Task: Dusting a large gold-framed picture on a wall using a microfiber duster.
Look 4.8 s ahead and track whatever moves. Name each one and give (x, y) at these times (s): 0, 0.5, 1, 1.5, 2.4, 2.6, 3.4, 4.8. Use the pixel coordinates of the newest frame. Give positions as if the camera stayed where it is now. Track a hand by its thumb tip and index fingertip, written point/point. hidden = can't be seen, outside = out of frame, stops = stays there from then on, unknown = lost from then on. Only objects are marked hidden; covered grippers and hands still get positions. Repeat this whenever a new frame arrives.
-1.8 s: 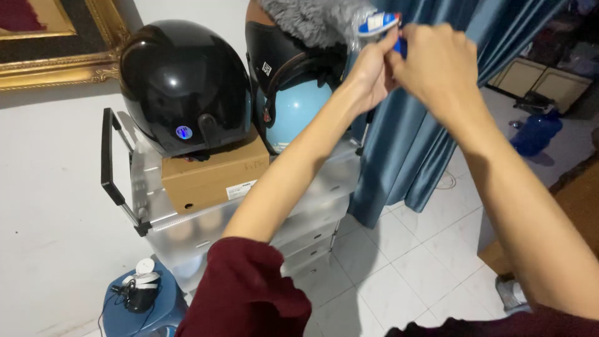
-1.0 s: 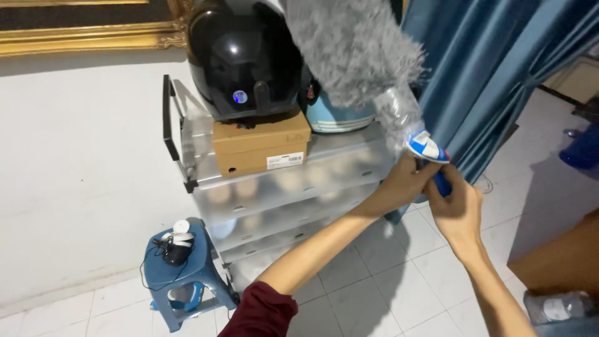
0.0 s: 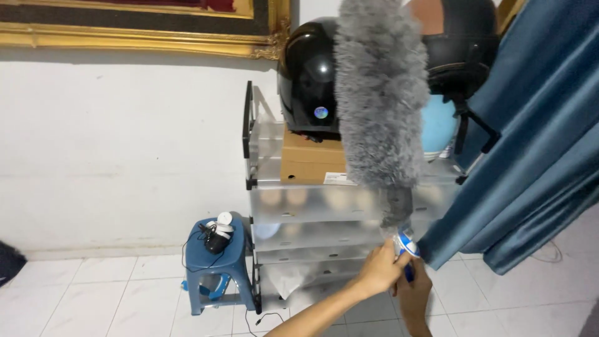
gray microfiber duster with blue handle: (386, 140) (370, 87) (247, 29) (164, 116) (74, 66) (87, 66) (157, 142) (217, 142)
left hand: (410, 251)/(395, 251) (377, 193)/(373, 190) (267, 113)/(275, 125) (190, 192)/(196, 193) (155, 113)/(175, 124) (165, 119)/(181, 140) (210, 198)/(217, 198) (204, 203)/(210, 208)
right hand: (397, 265)/(397, 258) (373, 202)/(370, 195) (264, 120)/(260, 127) (183, 203)/(182, 206) (151, 127)/(157, 131) (164, 134)/(170, 142) (205, 207)/(208, 205) (210, 213)/(213, 206)

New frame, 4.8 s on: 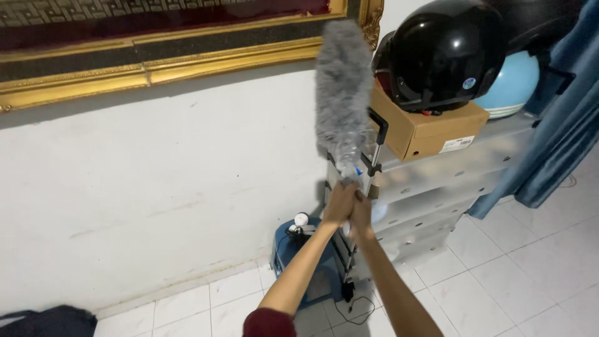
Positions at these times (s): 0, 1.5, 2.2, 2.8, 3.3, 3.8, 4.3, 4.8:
gray microfiber duster with blue handle: (343, 122) (251, 153) (334, 142) (223, 164) (344, 120) (326, 121) (343, 122) (293, 139)
left hand: (353, 181)/(351, 187) (290, 230)/(290, 221) (335, 214)/(330, 213) (292, 235)/(292, 225) (374, 199)/(374, 189) (346, 190)/(347, 190) (370, 186)/(367, 182) (338, 202)/(331, 200)
right hand: (349, 192)/(345, 186) (287, 236)/(289, 228) (334, 219)/(327, 219) (295, 246)/(295, 238) (369, 203)/(367, 203) (347, 199)/(344, 193) (369, 196)/(366, 202) (347, 210)/(345, 203)

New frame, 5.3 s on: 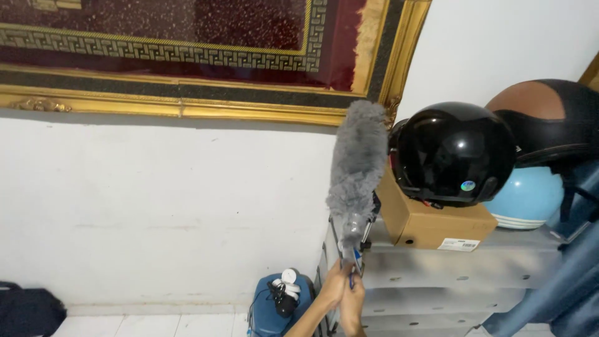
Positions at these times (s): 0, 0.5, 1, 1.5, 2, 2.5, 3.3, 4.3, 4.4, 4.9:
gray microfiber duster with blue handle: (354, 190) (251, 188) (289, 183) (314, 189) (207, 161) (276, 128) (188, 123) (212, 101) (204, 111) (330, 43)
left hand: (349, 263)/(351, 262) (284, 257)/(291, 252) (306, 270)/(304, 255) (304, 261)/(305, 254) (226, 230)/(231, 224) (283, 199)/(282, 193) (233, 189)/(243, 186) (267, 155)/(277, 158) (262, 154)/(273, 157) (323, 125)/(315, 125)
right hand: (345, 275)/(342, 275) (286, 267)/(289, 259) (309, 280)/(313, 272) (306, 245)/(311, 238) (245, 242)/(253, 231) (292, 209)/(291, 208) (236, 202)/(241, 193) (270, 166)/(272, 160) (270, 163)/(272, 161) (315, 138)/(315, 134)

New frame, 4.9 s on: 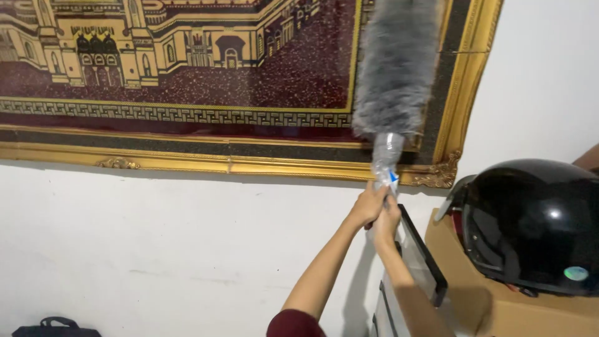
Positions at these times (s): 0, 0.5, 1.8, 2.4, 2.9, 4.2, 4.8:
gray microfiber duster with blue handle: (393, 101) (289, 70) (264, 67) (340, 44) (424, 50) (340, 79) outside
left hand: (386, 182)/(376, 181) (300, 156)/(304, 162) (319, 141)/(325, 143) (366, 128)/(362, 132) (392, 134)/(383, 138) (379, 165)/(369, 162) (522, 93)/(531, 99)
right hand: (377, 195)/(376, 191) (295, 165)/(296, 158) (319, 150)/(322, 145) (351, 140)/(359, 133) (395, 133)/(385, 136) (367, 174)/(369, 173) (523, 93)/(523, 103)

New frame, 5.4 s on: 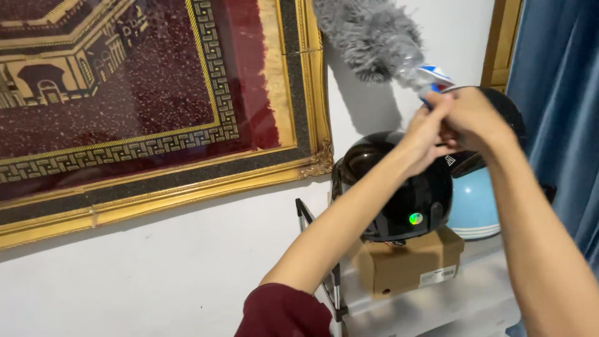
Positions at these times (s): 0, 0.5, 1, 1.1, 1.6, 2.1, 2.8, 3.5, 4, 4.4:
gray microfiber duster with blue handle: (384, 47) (446, 24) (399, 43) (416, 50) (376, 24) outside (400, 102) (418, 116) (391, 124) (357, 140)
left hand: (450, 97)/(452, 108) (481, 82)/(489, 101) (438, 96)/(449, 111) (447, 96)/(463, 109) (414, 71)/(427, 85) (397, 10)/(407, 36) (496, 165)/(498, 165) (553, 227)/(534, 219) (500, 243)/(468, 233) (427, 224)/(421, 239)
right hand: (426, 96)/(432, 116) (469, 78)/(488, 93) (431, 96)/(447, 106) (445, 100)/(459, 108) (407, 72)/(425, 83) (382, 12)/(394, 30) (466, 153)/(483, 160) (506, 205)/(519, 208) (464, 215)/(467, 214) (420, 228)/(416, 236)

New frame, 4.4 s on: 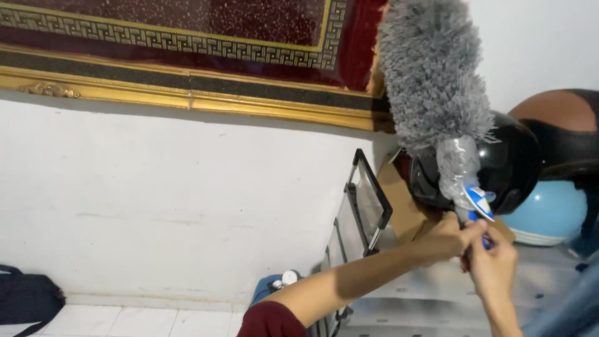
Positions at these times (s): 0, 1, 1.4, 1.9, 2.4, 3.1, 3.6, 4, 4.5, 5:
gray microfiber duster with blue handle: (445, 108) (241, 187) (153, 213) (276, 174) (167, 163) (242, 181) (126, 186) (182, 159) (113, 157) (208, 173)
left hand: (484, 222)/(466, 234) (225, 256)/(230, 266) (181, 270)/(190, 274) (247, 274)/(260, 259) (150, 238)/(157, 249) (222, 250)/(231, 256) (162, 246)/(173, 248) (196, 231)/(203, 240) (139, 221)/(153, 220) (235, 235)/(239, 234)
right hand: (473, 223)/(463, 229) (222, 264)/(226, 267) (175, 277)/(181, 284) (245, 265)/(246, 265) (143, 248)/(153, 243) (212, 262)/(220, 261) (156, 254)/(166, 247) (184, 239)/(192, 243) (138, 228)/(147, 220) (229, 247)/(235, 253)

